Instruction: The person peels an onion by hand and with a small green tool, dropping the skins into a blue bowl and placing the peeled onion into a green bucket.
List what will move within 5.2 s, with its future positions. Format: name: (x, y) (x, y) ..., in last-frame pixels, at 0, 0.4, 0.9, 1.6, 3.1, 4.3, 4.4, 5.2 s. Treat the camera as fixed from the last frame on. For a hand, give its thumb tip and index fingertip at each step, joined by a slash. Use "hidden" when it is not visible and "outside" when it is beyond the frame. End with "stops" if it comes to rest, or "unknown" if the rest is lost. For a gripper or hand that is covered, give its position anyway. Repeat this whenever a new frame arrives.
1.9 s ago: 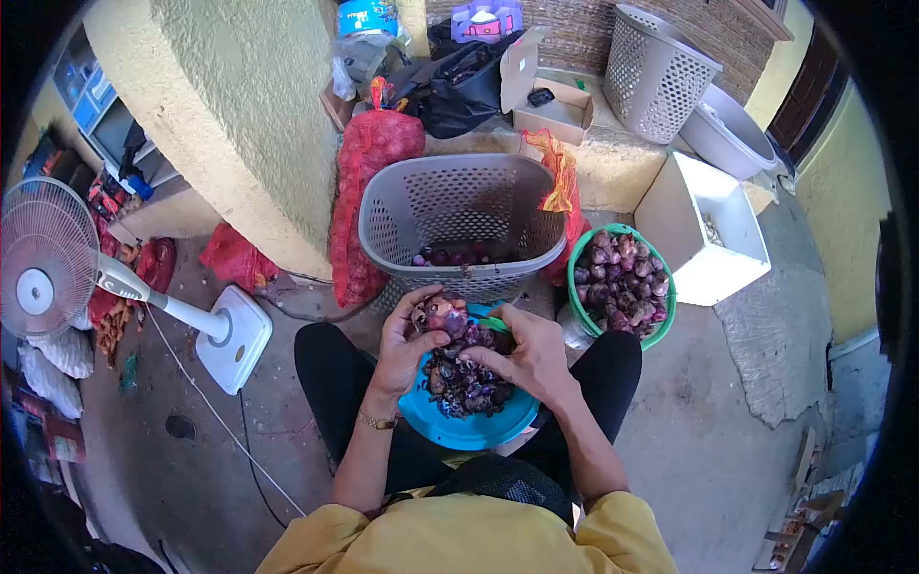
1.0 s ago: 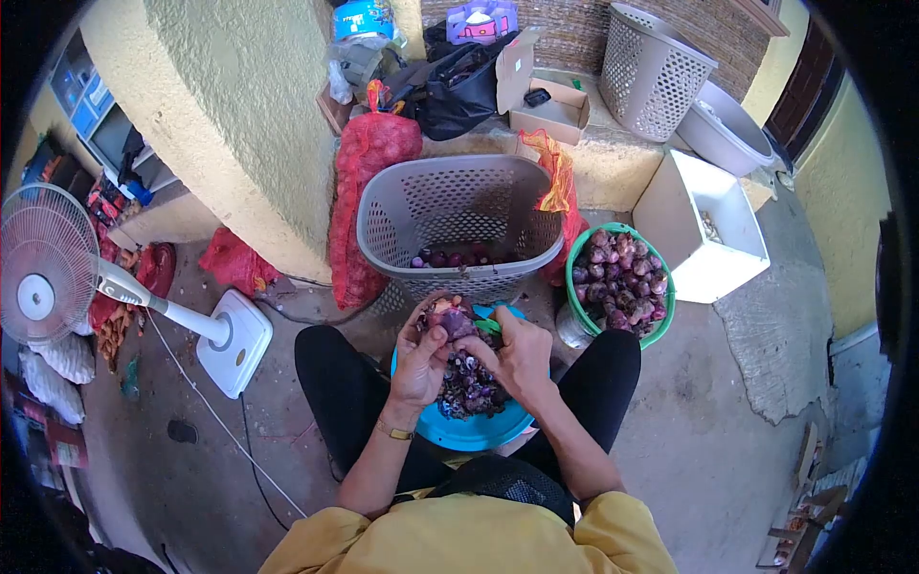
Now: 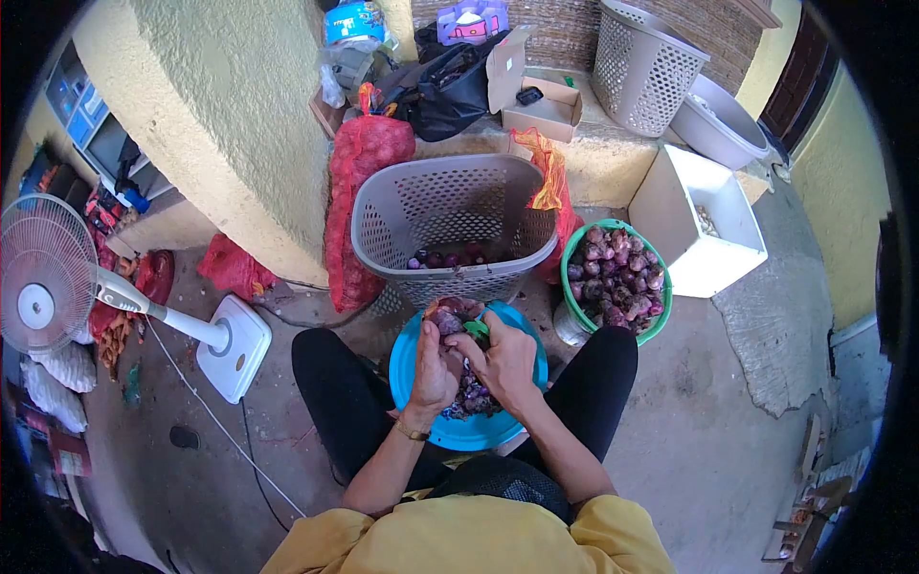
red onion: (451, 317) (454, 313) (444, 317) (447, 315) (449, 323) (457, 332) (462, 337) (458, 351)
small green knife: (477, 329) (490, 324) (485, 324) (484, 323) (480, 337) (523, 337) (516, 338) (559, 298)
left hand: (428, 320)/(455, 304) (449, 327)/(451, 296) (460, 343)/(435, 291) (465, 341)/(440, 292) (459, 348)/(450, 298) (444, 336)/(458, 320) (447, 336)/(463, 323) (464, 372)/(469, 327)
right hand: (447, 338)/(478, 329) (461, 331)/(492, 332) (471, 345)/(496, 319) (471, 338)/(501, 321) (488, 354)/(474, 339) (489, 340)/(499, 296) (480, 342)/(490, 295) (517, 299)/(518, 285)

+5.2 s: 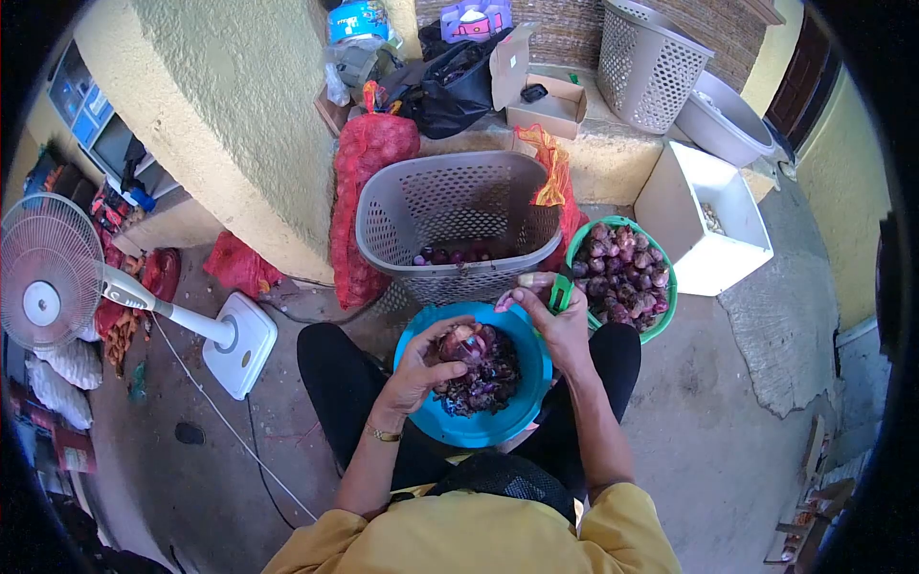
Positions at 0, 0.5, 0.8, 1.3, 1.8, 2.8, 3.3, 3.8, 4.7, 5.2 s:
red onion: (459, 346) (439, 324) (448, 326) (454, 323) (462, 317) (473, 319) (472, 318) (472, 324) (462, 323) (461, 325)
small green knife: (560, 293) (519, 320) (520, 317) (508, 327) (510, 325) (495, 329) (507, 324) (506, 326) (489, 322) (489, 324)
left hand: (465, 367)/(471, 322) (442, 350)/(439, 301) (439, 348)/(443, 302) (465, 355)/(454, 298) (458, 326)/(455, 297) (465, 329)/(475, 306) (470, 326)/(476, 308) (479, 326)/(471, 309) (467, 323)/(457, 314) (469, 327)/(458, 314)
right hand: (518, 294)/(520, 280) (481, 334)/(488, 314) (476, 326)/(481, 303) (469, 337)/(473, 301) (476, 331)/(482, 298) (482, 324)/(488, 299) (486, 322)/(489, 299) (493, 326)/(486, 302) (479, 324)/(473, 305) (479, 323)/(471, 310)

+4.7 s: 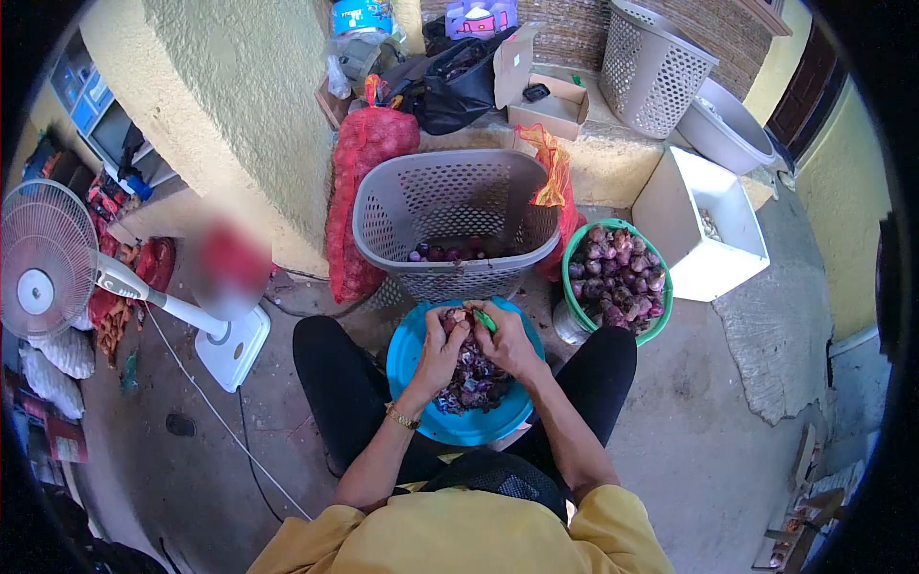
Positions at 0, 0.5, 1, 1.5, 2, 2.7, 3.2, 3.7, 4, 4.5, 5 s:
red onion: (458, 321) (457, 323) (453, 327) (453, 327) (455, 329) (448, 323) (447, 323) (436, 319) (449, 324) (454, 327) (457, 322)
small green knife: (485, 321) (486, 323) (503, 319) (496, 322) (488, 320) (496, 313) (498, 315) (516, 364) (491, 324) stops
left hand: (463, 321)/(453, 312) (465, 325)/(454, 312) (460, 334)/(449, 311) (467, 338)/(456, 313) (464, 339)/(452, 317) (458, 335)/(451, 306) (451, 335)/(436, 291) (419, 316)/(430, 293) (431, 318)/(441, 294) (449, 326)/(454, 301) (440, 318)/(458, 298)
right hand: (475, 323)/(470, 303) (475, 322)/(467, 309) (488, 325)/(484, 320) (476, 327)/(468, 307) (474, 321)/(469, 312) (469, 318)/(468, 302) (468, 323)/(465, 304) (503, 304)/(493, 311) (468, 347)/(486, 321) (460, 361)/(495, 324) (460, 354)/(499, 325)

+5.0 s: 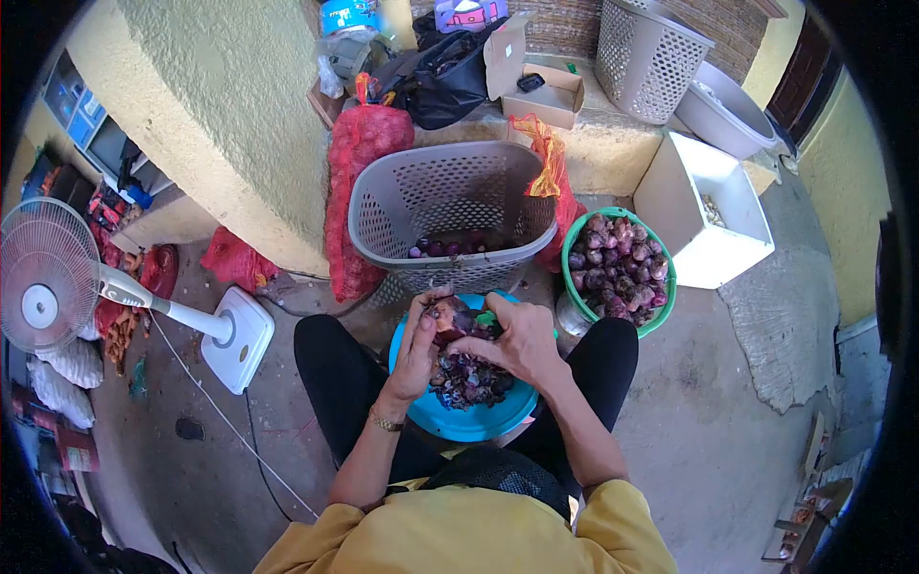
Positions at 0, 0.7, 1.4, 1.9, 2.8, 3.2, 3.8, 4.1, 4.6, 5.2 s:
small green knife: (485, 319) (477, 324) (470, 321) (468, 320) (515, 310) (506, 299) (475, 328) (464, 325) (453, 327) (464, 338)
left hand: (431, 315)/(450, 294) (409, 308)/(451, 291) (409, 305)/(453, 286) (407, 305)/(453, 284) (416, 290)/(453, 288) (419, 288)/(458, 293) (416, 294)/(456, 283) (415, 298)/(452, 281) (408, 306)/(434, 282) (417, 285)/(453, 298)
right hand: (453, 351)/(493, 320) (450, 327)/(469, 319) (445, 324)/(471, 323) (444, 320)/(459, 318) (500, 315)/(516, 325) (505, 314)/(507, 315) (471, 334)/(476, 292) (460, 335)/(473, 283) (451, 336)/(456, 295) (465, 349)/(452, 311)

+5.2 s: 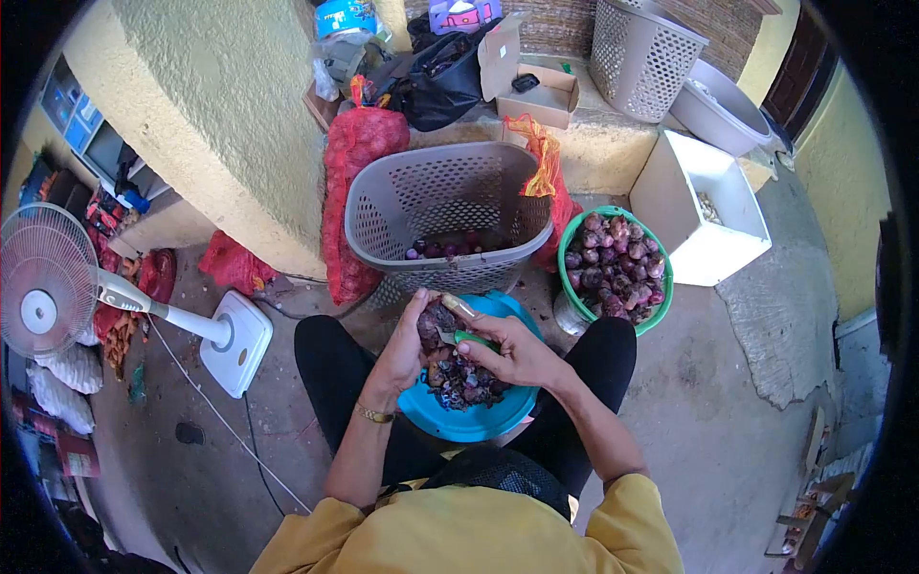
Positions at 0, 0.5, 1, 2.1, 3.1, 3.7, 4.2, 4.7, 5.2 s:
red onion: (437, 324) (445, 315) (431, 333) (439, 337) (442, 328) (440, 345) (442, 327) (435, 333) (430, 336)
small green knife: (461, 339) (472, 327) (457, 344) (466, 345) (472, 340) (463, 342) (470, 336) (469, 343) (498, 316)
left hand: (414, 286)/(449, 299) (425, 316)/(448, 292) (414, 299)/(450, 313) (411, 307)/(451, 309) (437, 342)/(449, 303) (416, 318)/(458, 341) (454, 339)/(446, 307) (422, 322)/(444, 318) (426, 348)/(436, 313)
right hand: (462, 349)/(448, 312) (468, 338)/(462, 302) (465, 356)/(451, 324) (465, 358)/(445, 316) (466, 343)/(455, 314) (466, 355)/(450, 324) (468, 339)/(457, 314) (465, 344)/(451, 316) (495, 326)/(483, 318)

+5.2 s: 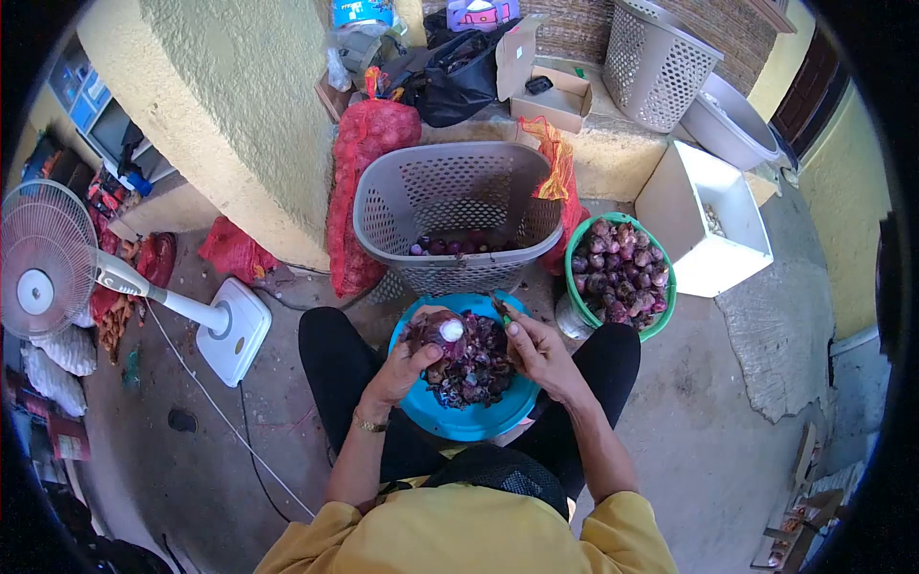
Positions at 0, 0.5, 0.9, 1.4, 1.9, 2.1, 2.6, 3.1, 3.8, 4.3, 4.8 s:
red onion: (442, 334) (435, 317) (431, 318) (443, 313) (446, 269) (455, 258) (463, 261) (463, 258) (461, 267) (458, 274) (449, 273)
small green knife: (510, 317) (495, 338) (497, 331) (513, 314) (504, 254) (499, 252) (511, 258) (512, 257) (498, 267) (493, 268) (517, 260)
left hand: (438, 346)/(448, 311) (445, 349)/(429, 286) (450, 351)/(431, 285) (455, 341)/(431, 281) (446, 297)/(442, 245) (457, 283)/(457, 239) (457, 288)/(467, 249) (471, 283)/(453, 230) (472, 287)/(461, 249) (470, 291)/(460, 258) (443, 282)/(453, 253)
right hand: (507, 327)/(494, 318) (492, 348)/(495, 349) (494, 344)/(493, 344) (483, 322)/(488, 301) (473, 261)/(482, 224) (469, 260)/(487, 207) (478, 265)/(493, 217) (477, 264)/(490, 222) (487, 271)/(484, 224) (484, 279)/(477, 240) (501, 264)/(490, 242)

